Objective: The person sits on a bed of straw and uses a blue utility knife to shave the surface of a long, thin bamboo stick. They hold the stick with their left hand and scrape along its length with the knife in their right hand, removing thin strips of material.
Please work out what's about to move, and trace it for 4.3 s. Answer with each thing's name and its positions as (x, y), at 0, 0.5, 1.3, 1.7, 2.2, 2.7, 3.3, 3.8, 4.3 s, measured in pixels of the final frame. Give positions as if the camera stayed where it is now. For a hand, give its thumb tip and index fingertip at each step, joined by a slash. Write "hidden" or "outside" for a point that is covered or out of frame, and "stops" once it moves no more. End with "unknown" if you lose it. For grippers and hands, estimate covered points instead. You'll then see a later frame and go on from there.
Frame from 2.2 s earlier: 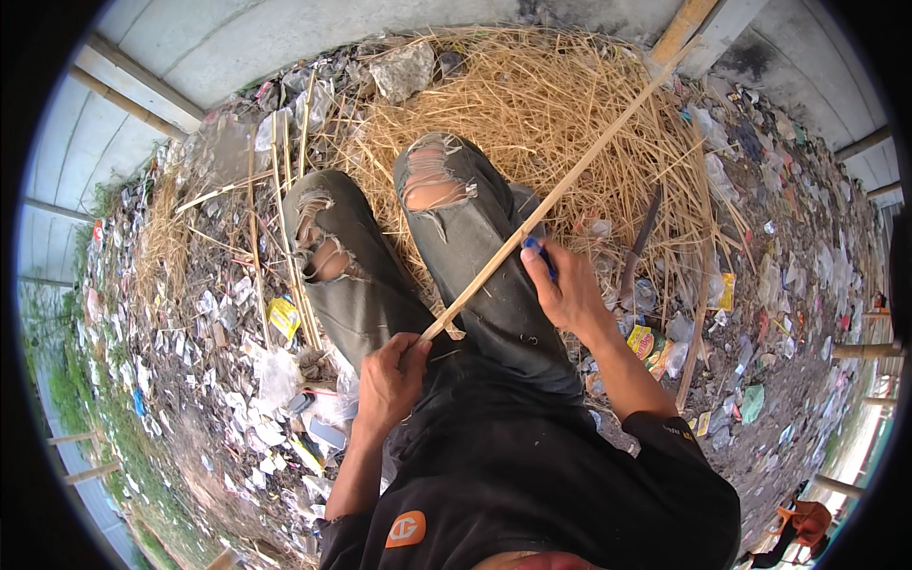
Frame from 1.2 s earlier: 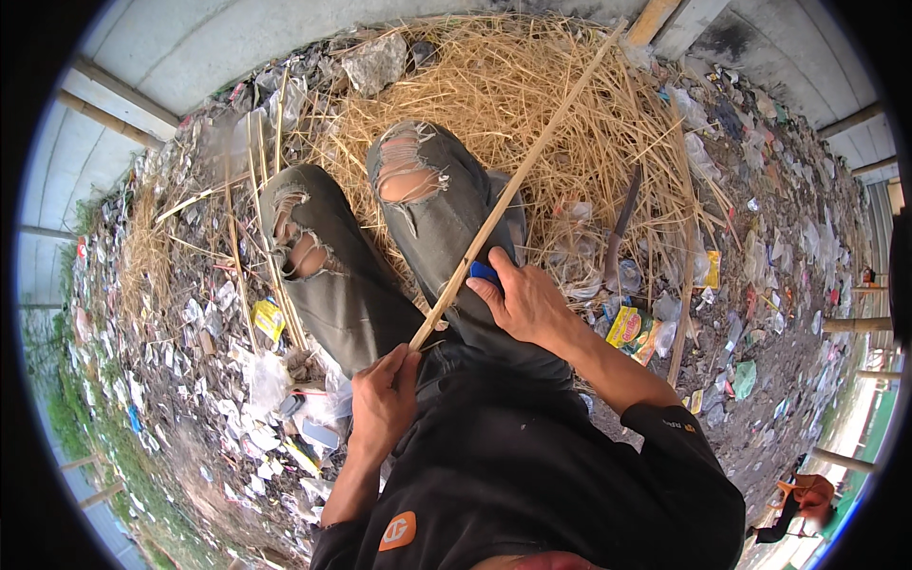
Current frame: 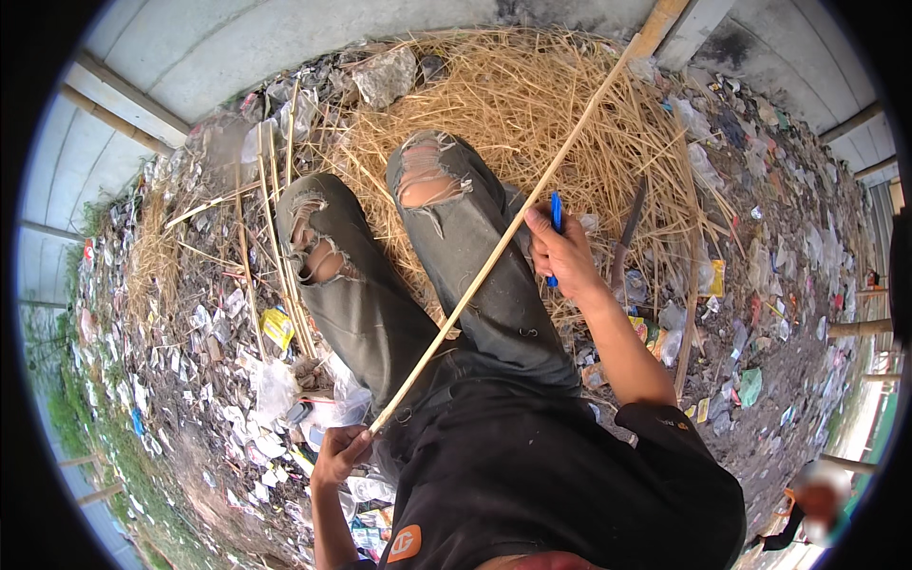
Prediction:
long thin bamboo stick: (509, 234) (533, 183) (529, 197) (505, 277) (519, 247) (536, 220) (531, 238) stops
blue utility knife: (556, 228) (530, 267) (492, 296) (613, 161) (621, 173) (504, 300) (633, 168) (558, 227) (582, 195)
left hand: (368, 432)/(378, 441) (432, 369)/(439, 385) (425, 360)/(428, 362) (351, 457)/(355, 462) (370, 428)/(380, 437) (408, 388)/(415, 402) (377, 418)/(383, 425) (382, 413)/(394, 426) (382, 408)/(397, 424)
right hand: (529, 214)/(529, 222) (508, 270)/(530, 269) (477, 309)/(505, 291) (609, 162)/(616, 179) (613, 172)/(617, 184) (498, 309)/(520, 299) (623, 166)/(623, 180) (540, 237)/(560, 235) (555, 207)/(567, 215)

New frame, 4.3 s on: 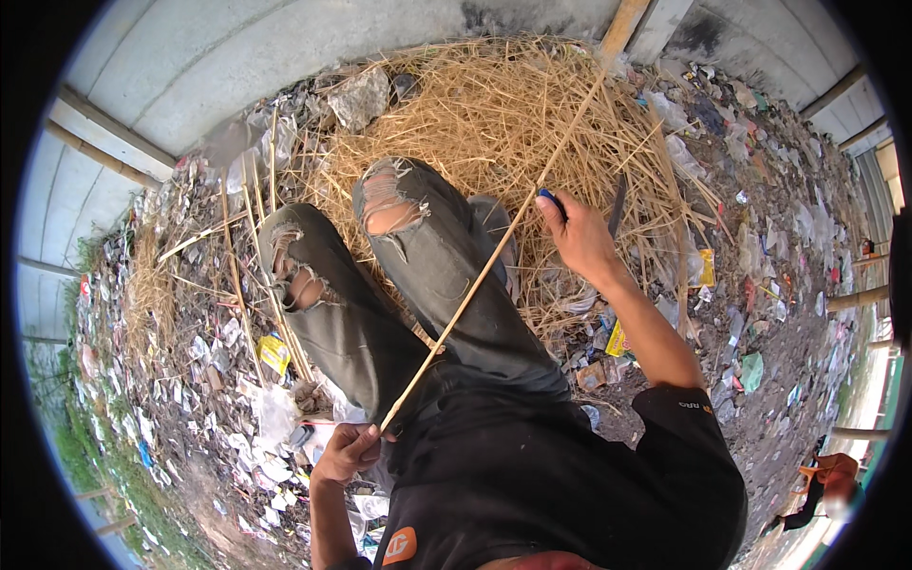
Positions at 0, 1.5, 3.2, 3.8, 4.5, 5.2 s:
long thin bamboo stick: (502, 245) (493, 262) (501, 268) (494, 270) (496, 274) (509, 258)
blue utility knife: (551, 201) (612, 151) (567, 224) (635, 170) (587, 195) (620, 164)
left hand: (375, 426)/(392, 441) (328, 446)/(337, 459) (331, 447)/(332, 460) (324, 459)/(325, 468) (315, 456)/(317, 460) (345, 435)/(351, 450)
right hand: (525, 216)/(539, 222) (593, 160)/(603, 172) (565, 212)/(578, 224) (623, 164)/(626, 179) (577, 205)/(581, 188) (586, 165)/(601, 171)

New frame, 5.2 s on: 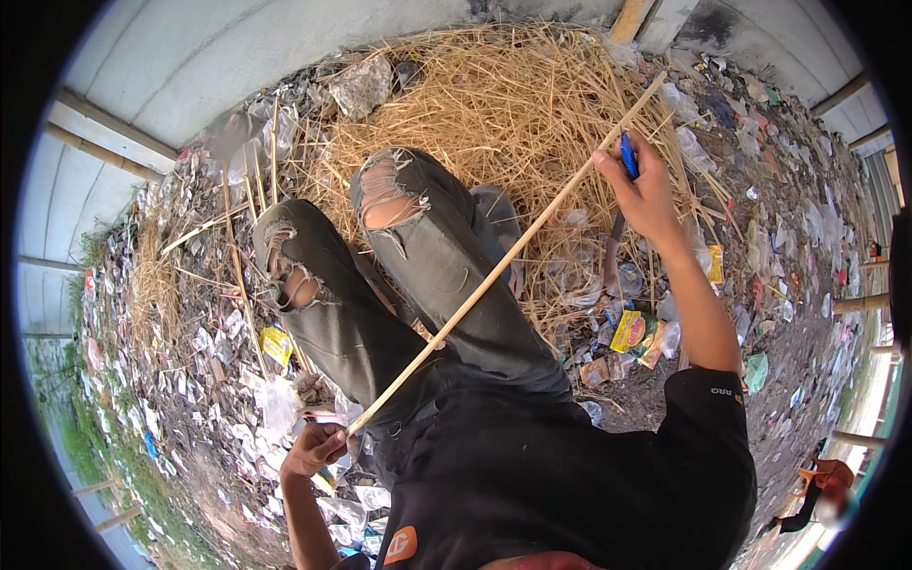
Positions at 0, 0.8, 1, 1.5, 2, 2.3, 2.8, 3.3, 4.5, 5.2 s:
long thin bamboo stick: (510, 255) (544, 170) (544, 170) (533, 211) (528, 169) (526, 175) (528, 189) (521, 223) (526, 235) (535, 234)
blue utility knife: (628, 157) (525, 270) (501, 302) (617, 170) (496, 314) (508, 268) (526, 237) (503, 264) (513, 281) (515, 303)
left hand: (344, 432)/(351, 447) (456, 335)/(457, 353) (461, 334)/(459, 346) (426, 380)/(427, 389) (452, 344)/(463, 365) (451, 341)/(460, 364) (440, 354)/(446, 376) (408, 385)/(410, 406) (379, 411)/(383, 433) (378, 413)/(383, 433)
right hand: (592, 158)/(608, 164) (496, 282)/(526, 282) (491, 306)/(518, 303) (601, 166)/(604, 199) (487, 322)/(514, 318) (492, 284)/(521, 283) (508, 254)/(532, 258) (508, 249)/(526, 255) (514, 271)/(533, 273) (508, 307)/(524, 303)

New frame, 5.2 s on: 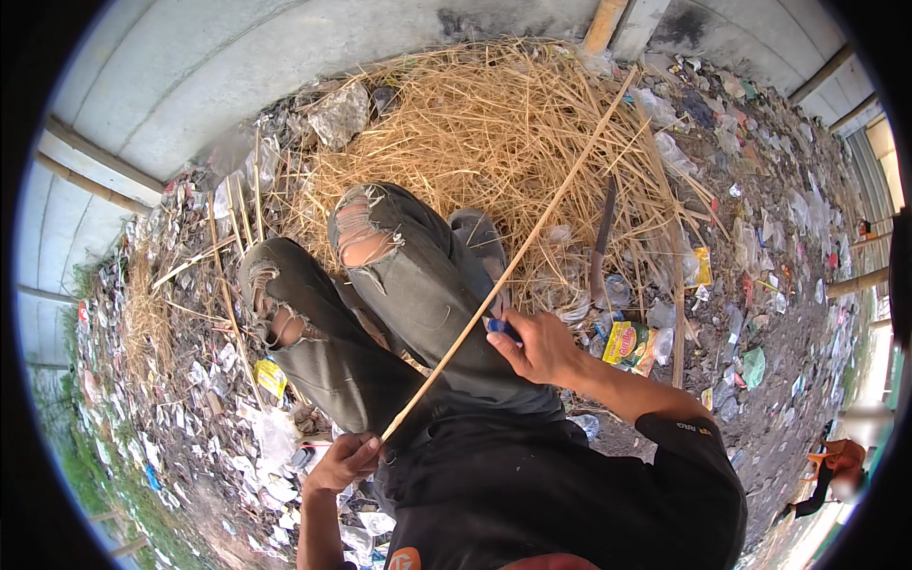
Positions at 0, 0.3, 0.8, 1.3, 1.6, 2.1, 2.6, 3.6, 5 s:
long thin bamboo stick: (517, 256) (513, 253) (497, 248) (493, 254) (492, 250) (490, 274) (490, 270) (485, 264) (483, 283)
blue utility knife: (500, 328) (532, 253) (492, 311) (488, 311) (494, 285) (622, 166) (511, 272) (513, 269) (595, 182)
left hand: (373, 442)/(379, 461) (372, 443)/(378, 462) (352, 455)/(360, 472) (342, 460)/(351, 475) (341, 458)/(350, 473) (333, 468)/(341, 481) (335, 462)/(344, 476) (331, 462)/(341, 476) (321, 475)/(331, 486)
right hand: (493, 333)/(510, 327) (511, 267)/(525, 268) (492, 297)/(514, 298) (485, 309)/(505, 302) (491, 275)/(510, 274) (603, 161)/(604, 194) (502, 274)/(523, 272) (500, 276)/(524, 271) (557, 190)/(560, 177)

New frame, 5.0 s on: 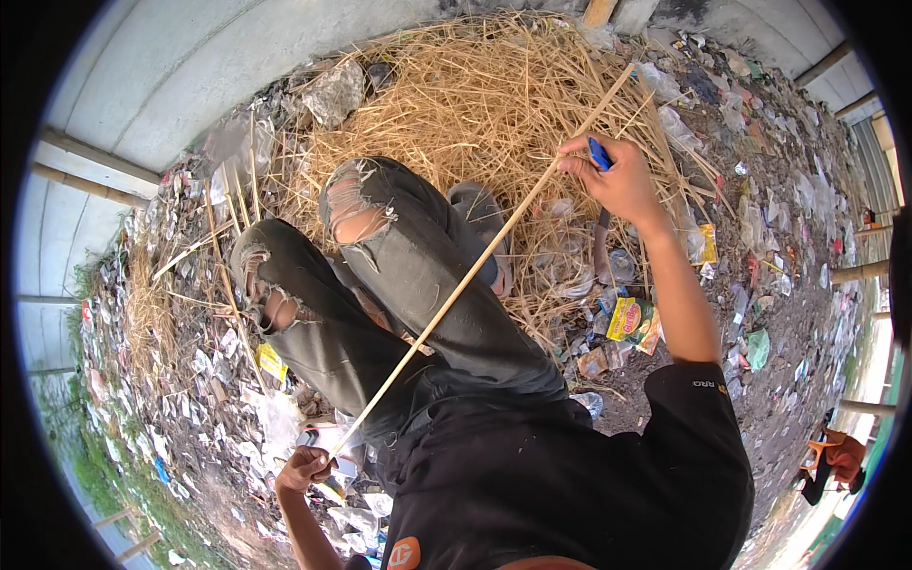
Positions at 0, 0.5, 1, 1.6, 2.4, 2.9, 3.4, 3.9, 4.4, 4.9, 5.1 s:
long thin bamboo stick: (483, 258) (488, 258) (495, 249) (502, 224) (496, 249) (502, 248) (493, 258) (499, 259) (502, 246) (476, 101) (444, 58)
blue utility knife: (600, 154) (619, 163) (520, 262) (499, 271) (549, 205) (520, 254) (574, 182) (599, 191) (614, 154) (520, 128) (492, 118)
left hand: (323, 458)/(333, 468) (330, 452)/(341, 464) (349, 445)/(358, 457) (380, 429)/(389, 442) (351, 444)/(359, 454) (346, 443)/(354, 453) (339, 445)/(344, 455) (330, 446)/(333, 457) (326, 443)/(331, 447) (377, 360)/(405, 366) (405, 328)/(439, 330)
right hand: (559, 162)/(563, 148) (576, 157)/(583, 177) (476, 279)/(496, 286) (490, 274)/(513, 272) (536, 211)/(548, 223) (505, 267)/(524, 263) (565, 181)/(575, 201) (568, 182)/(575, 195) (584, 151)/(589, 181) (468, 121)/(465, 138) (420, 114)/(427, 134)

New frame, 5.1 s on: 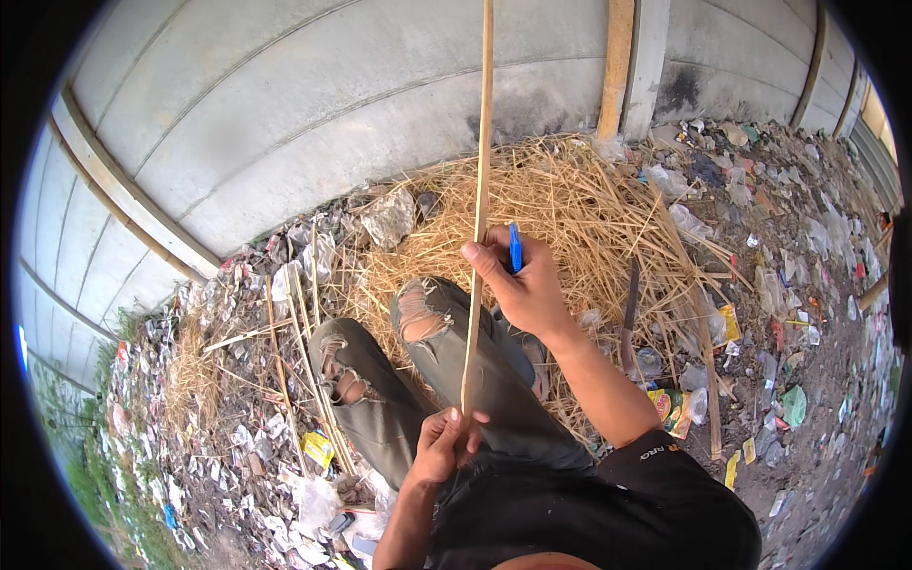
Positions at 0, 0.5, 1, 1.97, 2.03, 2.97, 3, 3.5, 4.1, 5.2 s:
long thin bamboo stick: (482, 204) (489, 220) (486, 261) (477, 287) (479, 286) (482, 284) (481, 284) (475, 249) (469, 246) (488, 266)
blue utility knife: (516, 248) (527, 220) (514, 275) (506, 285) (507, 285) (506, 297) (505, 298) (478, 365) (465, 317) (506, 269)
left hand: (454, 410)/(482, 415) (460, 385)/(443, 368) (436, 403)/(404, 378) outside outside (405, 407)/(364, 370) (425, 399)/(389, 366) (450, 372)/(447, 359) (434, 387)/(429, 376) (431, 429)/(430, 422)
right hand: (469, 247)/(474, 261) (464, 238)/(485, 255) (466, 298)/(476, 300) (462, 306)/(469, 307) (462, 307)/(468, 307) (459, 317)/(470, 318) (459, 317)/(469, 319) (460, 369)/(490, 362) (469, 305)/(496, 300) (487, 285)/(511, 284)

